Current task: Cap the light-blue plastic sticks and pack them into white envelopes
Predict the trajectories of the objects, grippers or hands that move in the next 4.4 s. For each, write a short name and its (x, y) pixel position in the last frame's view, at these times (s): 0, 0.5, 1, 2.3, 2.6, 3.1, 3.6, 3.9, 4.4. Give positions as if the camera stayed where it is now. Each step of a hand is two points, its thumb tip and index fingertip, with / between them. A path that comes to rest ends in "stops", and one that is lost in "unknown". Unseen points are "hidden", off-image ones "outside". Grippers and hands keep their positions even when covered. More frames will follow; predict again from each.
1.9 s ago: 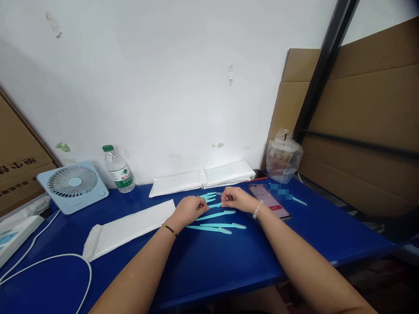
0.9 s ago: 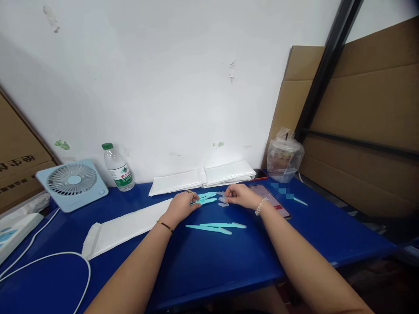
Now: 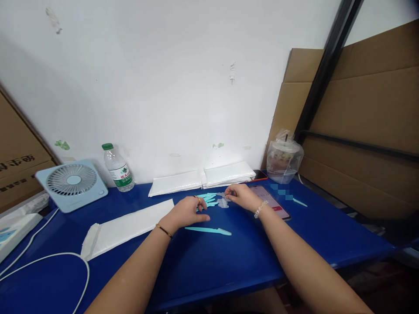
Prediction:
light-blue plastic stick: (209, 229) (212, 212) (201, 193) hidden hidden hidden hidden hidden hidden
light-blue plastic stick: hidden hidden hidden (210, 201) (208, 199) (214, 217) (219, 231) stops
left hand: (207, 219)/(205, 212) (208, 214)/(204, 215) (201, 197)/(199, 199) (208, 205)/(205, 202) (208, 204)/(204, 200) (217, 223)/(215, 218) (200, 207)/(200, 205) stops
right hand: (227, 197)/(227, 197) (222, 212)/(223, 212) (227, 188)/(225, 186) (222, 191)/(222, 193) (226, 188)/(226, 191) (225, 199)/(224, 199) (225, 197)/(223, 196) (223, 194)/(228, 192) (222, 195)/(224, 195)

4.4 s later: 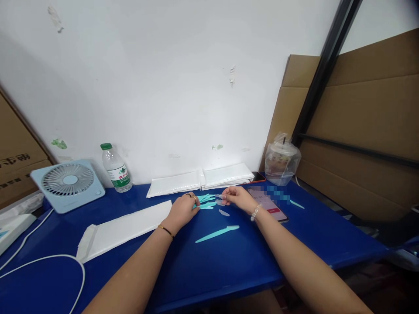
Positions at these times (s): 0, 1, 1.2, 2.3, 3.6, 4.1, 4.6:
light-blue plastic stick: (203, 204) (208, 225) stops
left hand: (198, 207)/(199, 207) (204, 214)/(203, 215) (198, 209)/(198, 210) (198, 206)/(197, 203) (198, 205)/(196, 206) (199, 208)/(199, 206) (197, 208)/(196, 209)
right hand: (221, 197)/(223, 197) (221, 211)/(223, 210) (223, 213)/(224, 212) (225, 204)/(224, 203) (221, 204)/(222, 203) (225, 203)/(225, 202) (222, 205)/(222, 207)

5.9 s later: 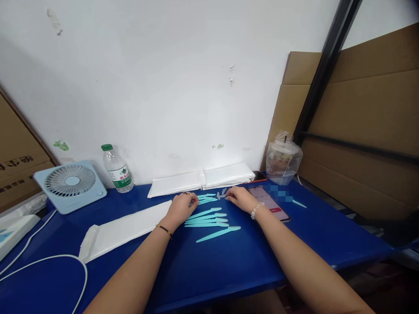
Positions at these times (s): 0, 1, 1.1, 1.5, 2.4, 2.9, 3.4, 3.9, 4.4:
right hand: (228, 197)/(227, 198) (220, 198)/(218, 199) (222, 197)/(219, 199) (227, 201)/(222, 199) (222, 199)/(219, 199) (227, 198)/(222, 196) (224, 203)/(223, 203) (220, 197)/(215, 193) (220, 198)/(218, 199)

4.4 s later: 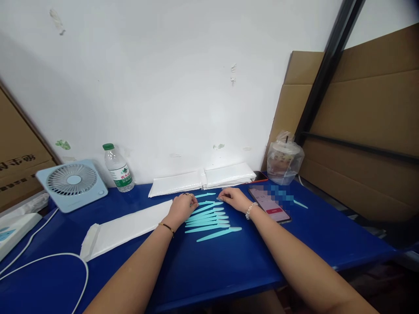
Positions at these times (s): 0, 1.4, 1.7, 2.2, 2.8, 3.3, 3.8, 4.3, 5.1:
bunch of light-blue plastic sticks: (209, 218) (209, 218) (209, 218) (209, 218) (209, 218) (211, 219) (221, 233) (224, 247) (261, 271)
left hand: (197, 204)/(196, 206) (195, 203)/(195, 205) (195, 203)/(195, 205) (195, 203)/(196, 205) (195, 203)/(195, 205) (207, 205)/(202, 196) (216, 229)/(208, 211) (227, 253)/(222, 230) (267, 279)/(262, 255)
right hand: (220, 198)/(219, 200) (230, 195)/(227, 195) (223, 197)/(221, 198) (222, 198)/(220, 200) (223, 197)/(220, 200) (215, 202)/(211, 193) (223, 218)/(221, 199) (222, 246)/(216, 227) (242, 296)/(228, 260)

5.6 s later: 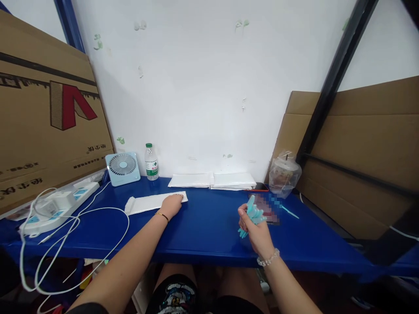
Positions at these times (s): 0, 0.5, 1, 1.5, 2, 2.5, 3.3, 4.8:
white padded envelope: (156, 202) (214, 238) (201, 254) (204, 221) (212, 208) (205, 202) (191, 191) (207, 199)
bunch of light-blue plastic sticks: (251, 215) (244, 207) (247, 206) (261, 209) (288, 189) (217, 181) hidden hidden
left hand: (181, 200)/(183, 198) (199, 254)/(200, 268) (174, 262)/(178, 212) (214, 234)/(206, 197) (203, 219)/(208, 201) (213, 209)/(204, 194) (183, 183)/(188, 175) (202, 186)/(199, 182)
right hand: (239, 211)/(238, 211) (237, 213)/(238, 205) (235, 209)/(237, 213) (243, 207)/(246, 210) (285, 174)/(279, 186) (205, 171)/(205, 170) (200, 165)/(208, 173) (222, 227)/(217, 199)

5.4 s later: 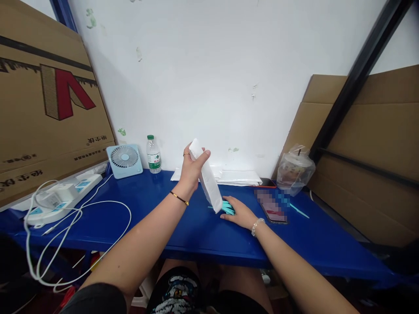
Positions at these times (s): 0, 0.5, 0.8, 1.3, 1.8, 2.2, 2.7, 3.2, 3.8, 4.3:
white padded envelope: (207, 177) (195, 165) (161, 199) stops
bunch of light-blue plastic sticks: (227, 208) (215, 210) (220, 210) stops
light-blue plastic stick: hidden hidden hidden (221, 202) (218, 194) (217, 194) (219, 192) (219, 192) hidden hidden
light-blue plastic stick: hidden hidden hidden hidden hidden hidden (221, 203) (213, 193) hidden hidden
left hand: (208, 152)/(198, 144) (203, 175)/(195, 155) (201, 199)/(198, 182) (212, 202)/(210, 201) (210, 195)/(207, 195) (210, 195)/(207, 196) (218, 198)/(217, 201) (211, 194)/(211, 192) stops
right hand: (222, 217)/(222, 197) (222, 221)/(221, 201) (230, 207)/(226, 197) (233, 206)/(235, 205) (228, 195)/(229, 196) (231, 196)/(232, 198) (231, 204)/(232, 203) (234, 197)/(235, 195) (231, 198)/(232, 200) (232, 204)/(231, 202)

